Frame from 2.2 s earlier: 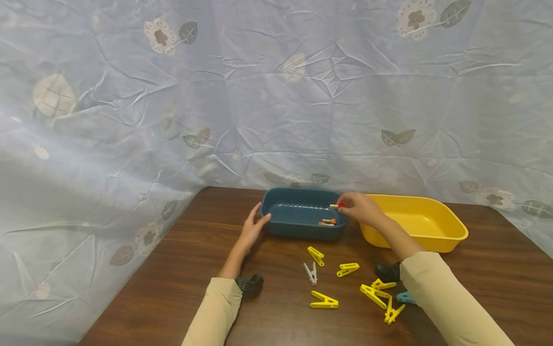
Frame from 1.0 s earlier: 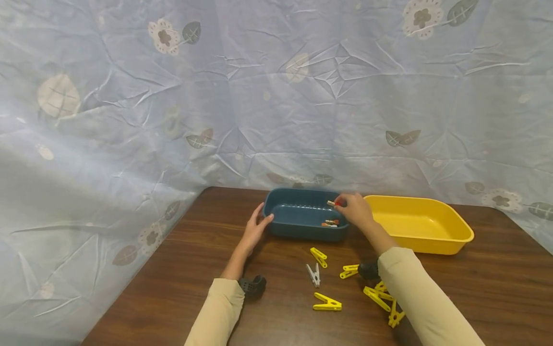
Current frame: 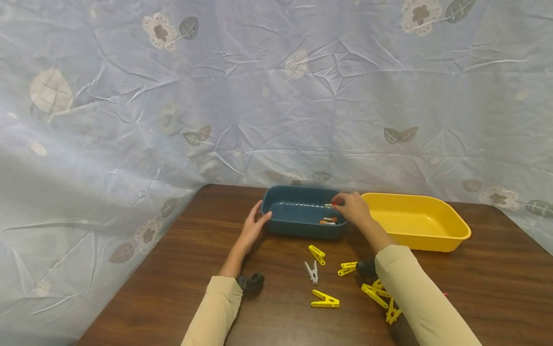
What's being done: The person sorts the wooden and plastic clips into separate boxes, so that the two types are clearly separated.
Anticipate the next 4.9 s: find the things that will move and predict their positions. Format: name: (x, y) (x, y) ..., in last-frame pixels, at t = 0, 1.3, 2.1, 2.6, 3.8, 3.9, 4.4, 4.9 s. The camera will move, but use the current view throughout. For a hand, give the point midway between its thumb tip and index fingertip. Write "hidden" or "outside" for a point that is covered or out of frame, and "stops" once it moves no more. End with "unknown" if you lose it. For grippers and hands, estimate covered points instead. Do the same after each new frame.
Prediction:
right hand: (332, 205) (365, 195) (463, 211) (463, 225) stops

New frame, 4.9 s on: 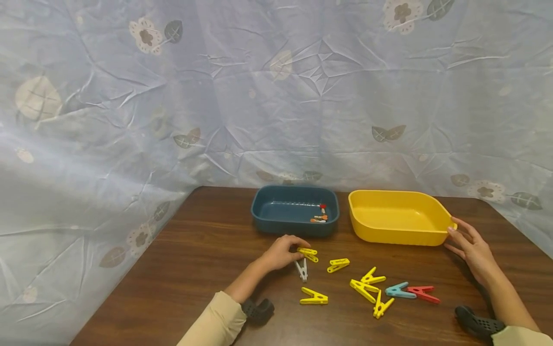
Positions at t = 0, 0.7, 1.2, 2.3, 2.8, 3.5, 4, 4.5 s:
yellow plastic clip: (308, 254) (309, 253) (311, 249) (345, 225) (361, 211) (372, 215) stops
left hand: (306, 250) (306, 251) (308, 248) (341, 223) (358, 210) (372, 214) stops

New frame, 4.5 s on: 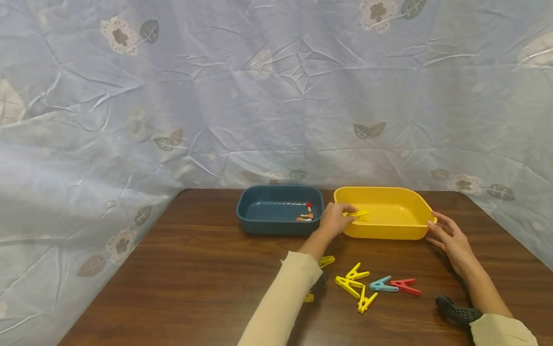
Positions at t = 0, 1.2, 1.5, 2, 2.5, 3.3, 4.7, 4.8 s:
left hand: (355, 214) (357, 208) (347, 223) (329, 248) (322, 261) (318, 261) (325, 256) (327, 254)

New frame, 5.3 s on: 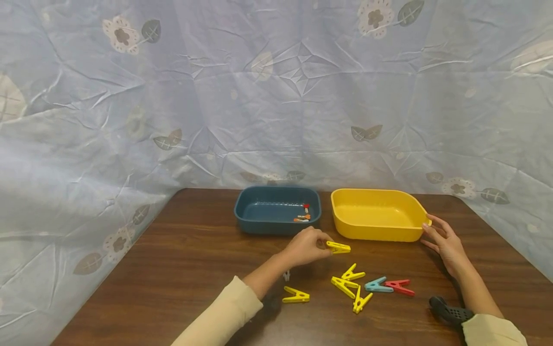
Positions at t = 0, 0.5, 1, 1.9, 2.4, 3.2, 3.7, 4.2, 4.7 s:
yellow plastic clip: (339, 247) (344, 236) (351, 223) (360, 209) (358, 213) (358, 214) hidden hidden hidden
left hand: (331, 248) (337, 238) (345, 226) (354, 211) (353, 215) (353, 216) (354, 216) (353, 213) (342, 215)

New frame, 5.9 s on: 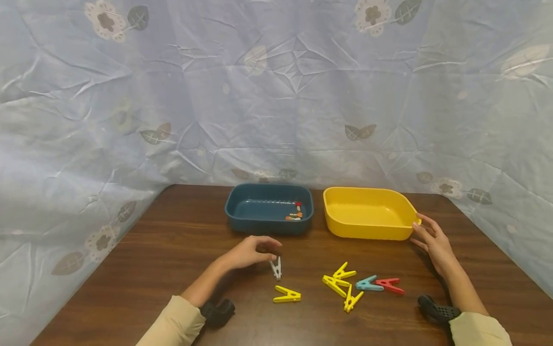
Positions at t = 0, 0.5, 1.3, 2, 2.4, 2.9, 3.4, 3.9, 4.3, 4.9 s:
light gray plastic clip: (276, 269) (276, 269) (282, 260) (282, 257) (283, 256) (285, 252) (291, 247) (297, 243) (300, 241) (308, 234)
left hand: (278, 251) (274, 261) (276, 258) (276, 255) (277, 254) (278, 249) (284, 244) (290, 241) (293, 239) (301, 232)

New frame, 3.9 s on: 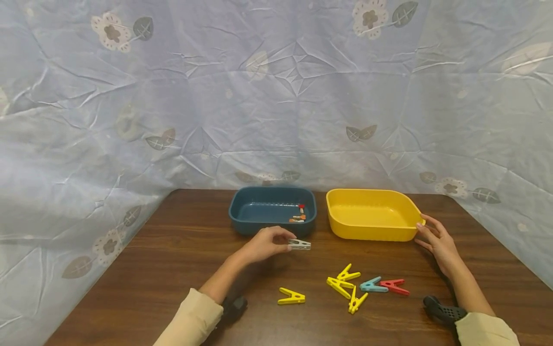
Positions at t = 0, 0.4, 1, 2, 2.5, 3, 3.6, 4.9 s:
light gray plastic clip: (300, 244) (303, 242) (311, 235) (334, 219) (344, 209) (351, 207) (350, 214) (349, 221)
left hand: (293, 243) (296, 240) (304, 234) (326, 218) (336, 209) (344, 207) (345, 213) (345, 212)

